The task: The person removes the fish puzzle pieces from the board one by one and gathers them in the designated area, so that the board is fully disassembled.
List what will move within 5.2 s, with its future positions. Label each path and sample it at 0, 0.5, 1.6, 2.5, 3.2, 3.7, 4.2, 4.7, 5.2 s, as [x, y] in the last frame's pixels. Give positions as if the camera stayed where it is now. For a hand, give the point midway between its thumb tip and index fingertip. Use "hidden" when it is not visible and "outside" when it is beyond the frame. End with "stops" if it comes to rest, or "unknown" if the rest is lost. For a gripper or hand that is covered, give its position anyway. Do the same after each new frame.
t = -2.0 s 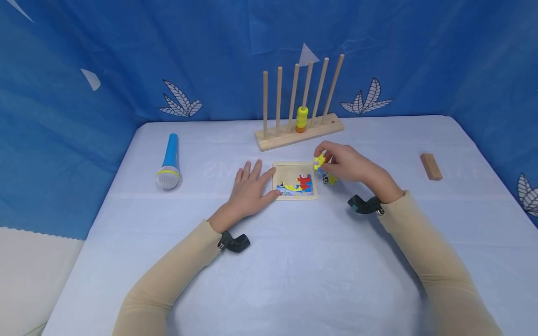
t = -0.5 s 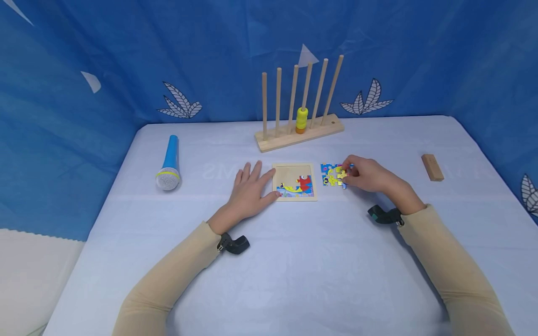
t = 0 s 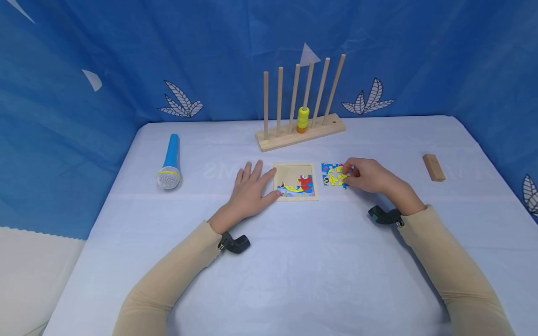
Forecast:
red fish-tail puzzle piece: [307, 182] [307, 182] [307, 182] [307, 182] [306, 182] [306, 182] [307, 181] [306, 181] [314, 174]
right hand: [346, 179] [346, 179] [328, 167] [302, 182] [303, 183] [303, 184] [303, 183] [303, 181] [315, 173]

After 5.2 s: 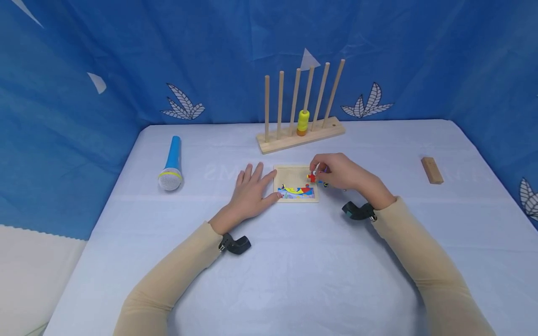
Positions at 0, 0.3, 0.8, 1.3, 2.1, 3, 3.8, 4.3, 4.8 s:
red fish-tail puzzle piece: [314, 175] [340, 172] [359, 179] stops
right hand: [315, 175] [339, 172] [360, 177] [358, 180] [360, 180] [359, 179] [354, 178] [302, 178] [279, 192]

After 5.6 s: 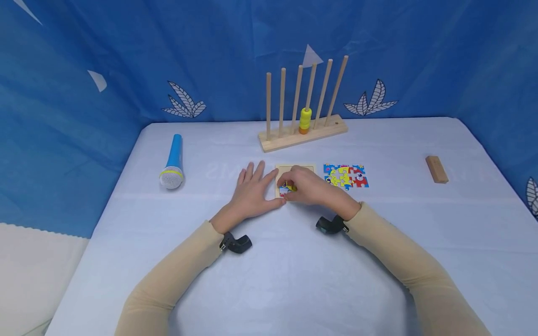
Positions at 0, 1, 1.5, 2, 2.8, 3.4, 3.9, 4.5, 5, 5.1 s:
pale blue and yellow corner puzzle piece: [285, 189] [288, 183] [324, 175] [334, 193] stops
right hand: [280, 194] [284, 186] [320, 177] [335, 193] [334, 193] [336, 194] [337, 194] [326, 186] [296, 186] [295, 189]

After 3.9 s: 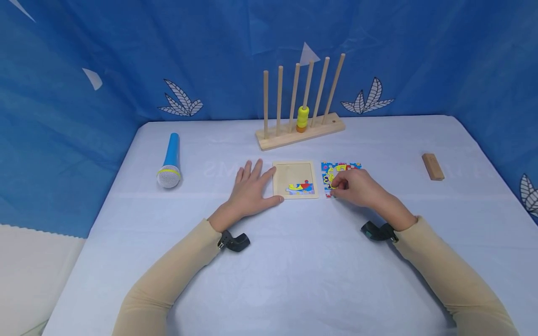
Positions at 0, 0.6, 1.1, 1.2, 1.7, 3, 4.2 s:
yellow and blue fish-belly puzzle piece: [294, 189] [294, 189] [294, 189] [294, 189] [294, 188] [293, 188] [346, 189]
right hand: [334, 192] [324, 184] [294, 184] [293, 187] [292, 192] [294, 188] [350, 188]

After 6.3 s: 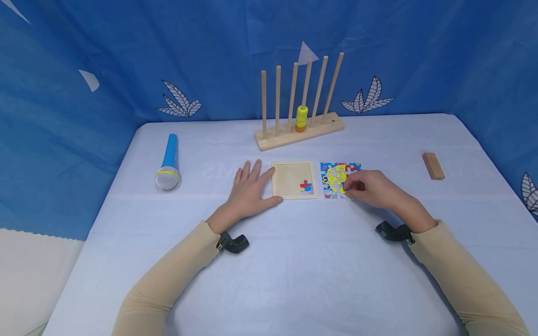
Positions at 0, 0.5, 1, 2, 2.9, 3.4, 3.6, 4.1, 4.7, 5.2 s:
blue and red corner puzzle piece: [307, 188] [307, 188] [307, 188] [307, 187] [307, 186] [307, 187] [307, 187] [308, 186] [318, 175] [356, 176]
right hand: [347, 195] [348, 195] [348, 193] [302, 190] [304, 190] [303, 188] [304, 188] [305, 191] [314, 182] [353, 179]

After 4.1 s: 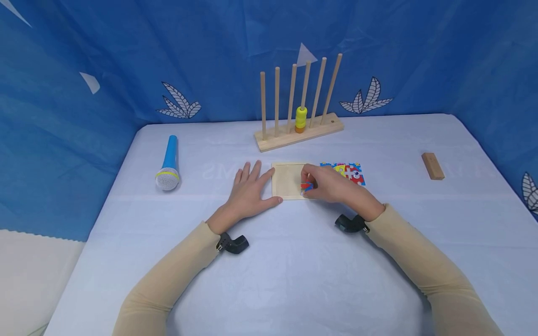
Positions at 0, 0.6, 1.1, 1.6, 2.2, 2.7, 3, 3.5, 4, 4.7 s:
blue and red corner puzzle piece: [308, 187] [317, 176] [355, 176] [359, 191] stops
right hand: [304, 191] [313, 182] [353, 179] [361, 189] stops

